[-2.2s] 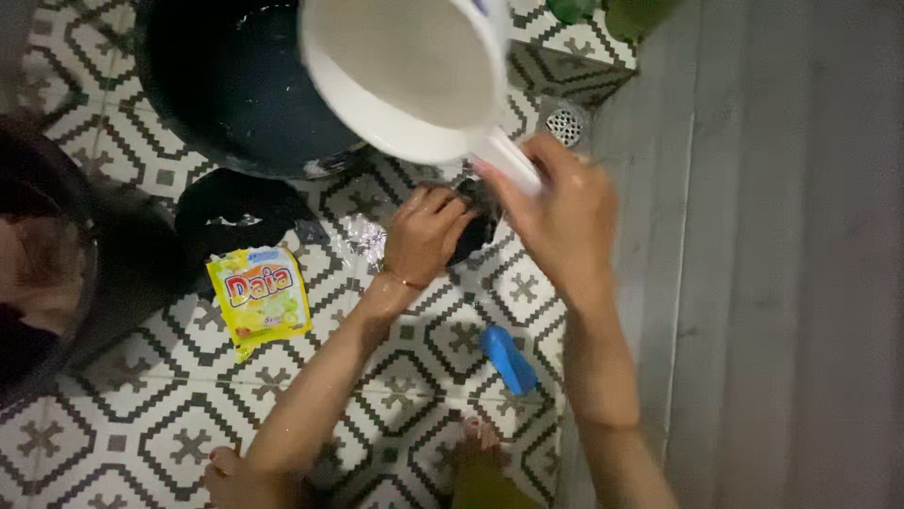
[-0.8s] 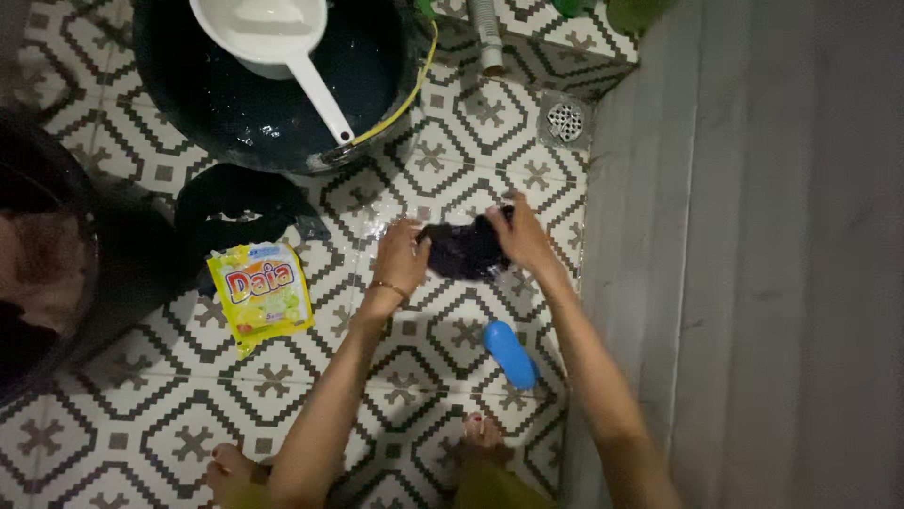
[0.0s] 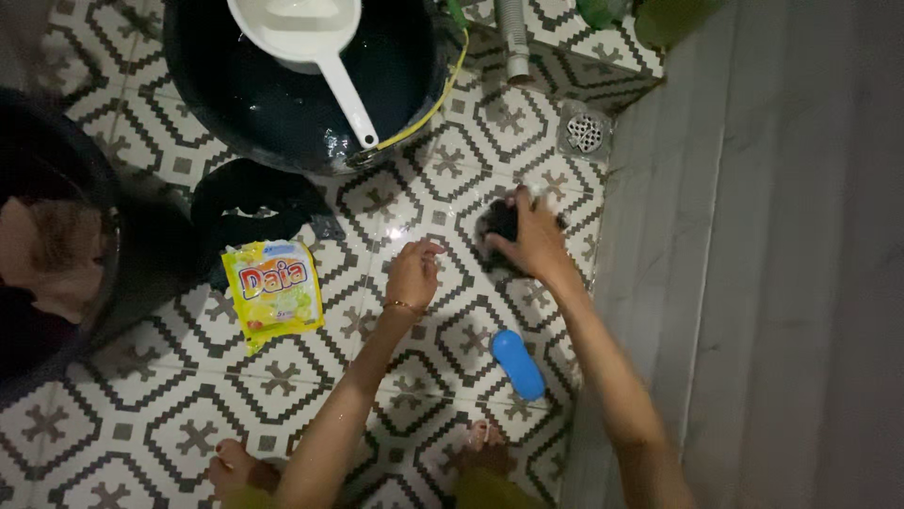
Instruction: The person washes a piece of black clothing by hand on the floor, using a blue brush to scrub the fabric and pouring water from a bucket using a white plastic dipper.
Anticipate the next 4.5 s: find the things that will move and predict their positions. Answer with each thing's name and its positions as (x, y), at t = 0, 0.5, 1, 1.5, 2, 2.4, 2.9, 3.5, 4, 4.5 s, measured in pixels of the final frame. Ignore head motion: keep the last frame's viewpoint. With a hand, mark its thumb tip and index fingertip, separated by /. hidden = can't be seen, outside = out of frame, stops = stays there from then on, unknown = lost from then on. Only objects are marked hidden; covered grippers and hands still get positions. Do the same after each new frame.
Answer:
white plastic dipper: (297, 20) (297, 20) (297, 20) (297, 15) (273, 72) (421, 56) (620, 151) (598, 171) (588, 178) (632, 162)
black garment with white stripes: (508, 232) (461, 251) (453, 270) (453, 270) (453, 270) (459, 273) (477, 203) (472, 240) (490, 231) (493, 227)
left hand: (428, 259)/(439, 251) (430, 260)/(436, 262) (415, 267)/(414, 252) (383, 277)/(392, 271) (376, 282)/(385, 275) (432, 260)/(430, 251) (527, 172)/(524, 156) (453, 230)/(452, 217) (490, 225)/(479, 201) (478, 184)/(489, 182)
right hand: (492, 241)/(513, 193) (447, 240)/(465, 219) (440, 236)/(449, 221) (326, 59)/(357, 79) (331, 83)/(349, 89) (501, 120)/(508, 130) (668, 226)/(678, 241) (645, 230)/(676, 231) (633, 233)/(658, 235) (681, 238)/(708, 234)

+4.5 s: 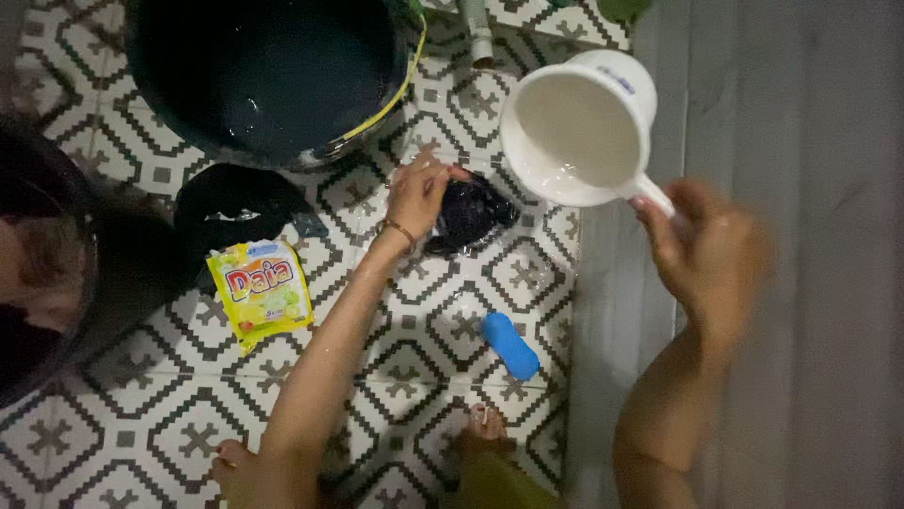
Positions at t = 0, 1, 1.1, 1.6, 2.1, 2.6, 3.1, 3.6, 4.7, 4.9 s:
white plastic dipper: (579, 130) (285, 85) (278, 85) (238, 58) stops
black garment with white stripes: (468, 213) (470, 249) (467, 245) (450, 294) (455, 286) (461, 278) (506, 215) (443, 281) (451, 272) (457, 264)
blue scrub brush: (510, 346) (510, 346) (510, 346) (510, 346) (510, 346) (510, 346) (510, 346) (510, 346) (501, 254) (419, 296)
left hand: (448, 172)/(461, 170) (466, 290)/(465, 270) (458, 298)/(459, 281) (467, 321)/(432, 280) (462, 319)/(429, 278) (452, 300)/(434, 267) (452, 224)/(444, 184) (414, 291)/(396, 269) (440, 338)/(434, 303) (440, 331)/(435, 309)
right hand: (638, 201)/(666, 195) (366, 108)/(367, 87) (413, 107)/(410, 90) (429, 250)/(443, 250) (437, 225)/(445, 232) (457, 227)/(456, 235) (538, 181)/(526, 180) (474, 246)/(486, 222) (485, 274)/(507, 244) (437, 294)/(436, 263)

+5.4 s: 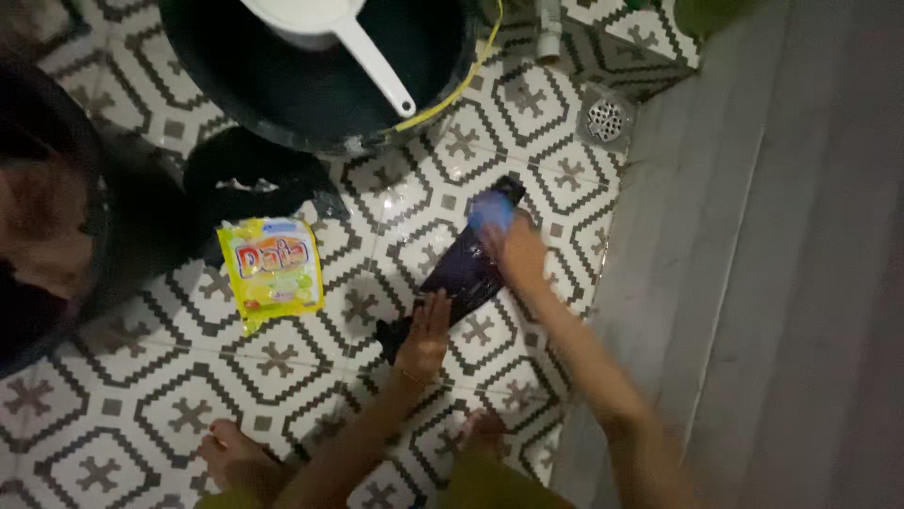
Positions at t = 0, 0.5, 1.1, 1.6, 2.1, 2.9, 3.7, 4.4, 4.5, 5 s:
black garment with white stripes: (463, 270) (469, 268) (478, 264) (482, 258) (478, 263) (482, 258) (466, 280) stops
blue scrub brush: (490, 216) (500, 220) (535, 257) (479, 315) (506, 292) (558, 252) (502, 247) (468, 253) (466, 254) (486, 240)
left hand: (442, 327)/(445, 300) (440, 331)/(449, 302) (434, 339)/(438, 303) (441, 339)/(438, 299) (438, 334)/(439, 299) (448, 322)/(461, 290) (448, 336)/(450, 323) (452, 338)/(452, 318) (452, 338)/(454, 316) (442, 338)/(447, 320)
right hand: (487, 237)/(506, 221) (488, 233)/(497, 203) (513, 272)/(529, 251) (483, 309)/(505, 283) (521, 270)/(539, 245) (551, 250)/(570, 228) (495, 258)/(503, 227) (473, 250)/(482, 219) (466, 265)/(466, 235) (484, 248)/(499, 226)

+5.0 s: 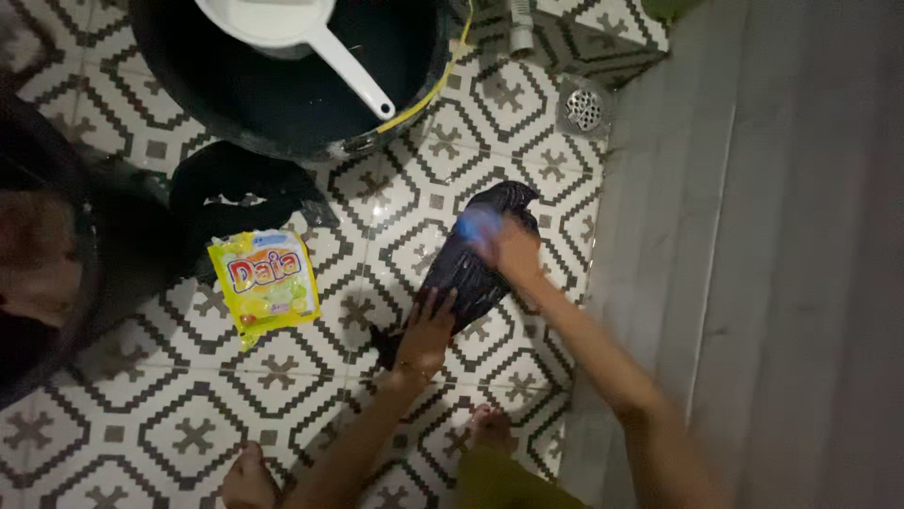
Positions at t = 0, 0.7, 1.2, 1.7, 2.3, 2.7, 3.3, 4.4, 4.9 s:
black garment with white stripes: (465, 271) (469, 267) (481, 262) (473, 271) (622, 192) (486, 272) (460, 289) (467, 292) (485, 285)
blue scrub brush: (479, 229) (512, 222) (562, 226) (579, 270) (612, 261) (581, 272) (524, 263) (526, 238) (543, 217)
left hand: (442, 331)/(446, 312) (446, 332)/(448, 312) (469, 334)/(459, 299) (505, 246)/(499, 235) (645, 213)/(652, 170) (452, 356)/(461, 335) (419, 380)/(430, 357) (441, 370)/(437, 344) (466, 309)/(472, 297)
right hand: (477, 238)/(491, 215) (501, 238)/(518, 215) (556, 225)/(578, 203) (574, 269)/(592, 250) (603, 260)/(627, 244) (575, 270)/(594, 249) (509, 274)/(518, 248) (522, 239)/(537, 214) (547, 202)/(537, 216)

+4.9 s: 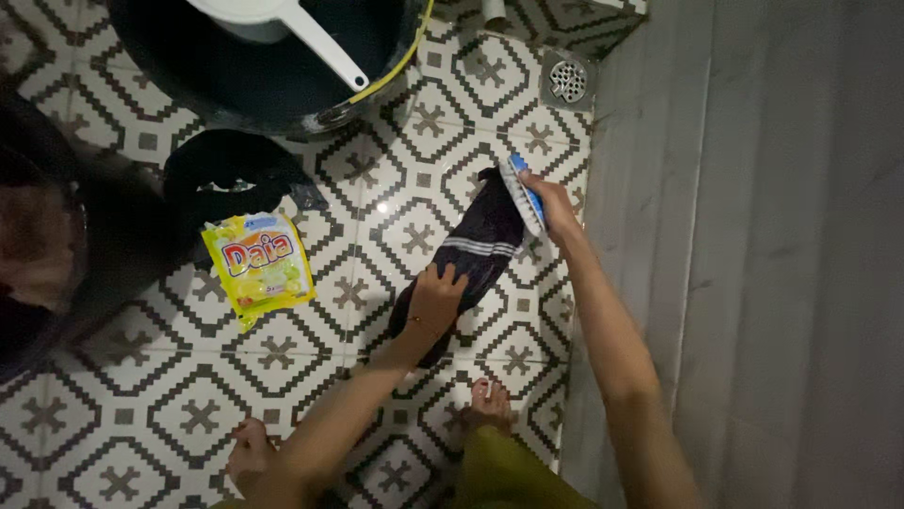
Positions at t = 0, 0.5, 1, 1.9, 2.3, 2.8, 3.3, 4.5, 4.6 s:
black garment with white stripes: (470, 263) (447, 279) (448, 272) (454, 274) (455, 276) (456, 278) (456, 276) (454, 275) (461, 267)
blue scrub brush: (524, 192) (486, 218) (505, 223) (521, 181) (496, 194) (527, 194) (518, 187) (494, 223) (453, 290)
left hand: (453, 288)/(458, 276) (439, 321)/(439, 299) (441, 341)/(448, 302) (448, 355)/(442, 317) (450, 366)/(445, 323) (450, 366)/(443, 326) (449, 368)/(443, 325) (452, 361)/(445, 320) (451, 359)/(446, 317)
right hand: (527, 176)/(519, 192) (485, 207)/(492, 204) (498, 233)/(516, 215) (506, 185)/(519, 159) (483, 213)/(490, 187) (509, 212)/(525, 189) (513, 190)/(527, 168) (495, 232)/(506, 208) (470, 286)/(461, 257)

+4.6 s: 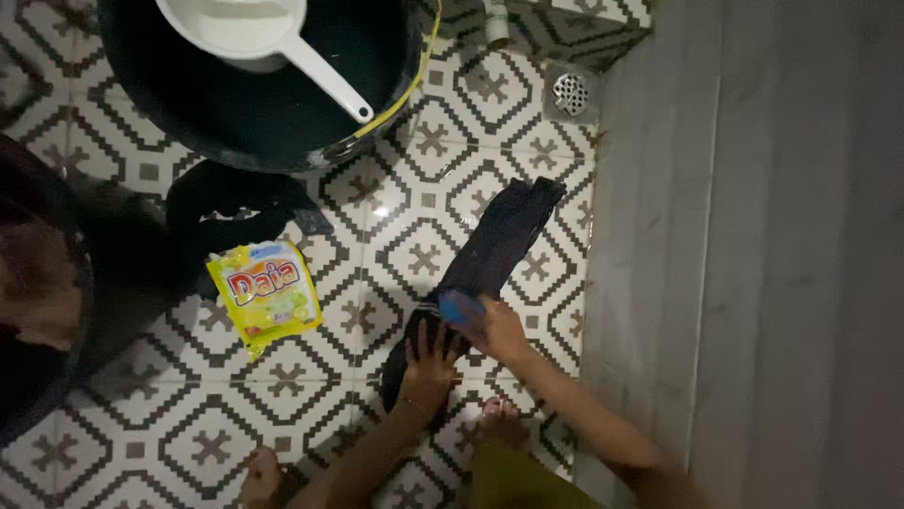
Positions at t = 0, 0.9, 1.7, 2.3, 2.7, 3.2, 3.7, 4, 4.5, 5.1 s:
black garment with white stripes: (468, 287) (463, 295) (470, 285) (575, 211) (491, 213) (453, 274) (444, 280) stops
blue scrub brush: (460, 311) (520, 208) (570, 232) (634, 229) (598, 242) (534, 257) (464, 260) (487, 246) (510, 186) (492, 179)
left hand: (459, 380)/(454, 338) (455, 378)/(454, 338) (485, 301)/(457, 272) (588, 237)/(569, 211) (460, 314)/(455, 297) (416, 387)/(407, 356) (413, 389)/(413, 356) (419, 394)/(415, 355) (420, 399)/(427, 354) (423, 395)/(429, 349)
right hand: (477, 307)/(467, 278) (515, 213)/(535, 196) (563, 232)/(578, 215) (630, 226)/(652, 206) (595, 239)/(610, 220) (522, 271)/(548, 233) (473, 283)/(468, 267) (479, 257)/(488, 224) (493, 196)/(507, 168) (477, 192)/(488, 163)

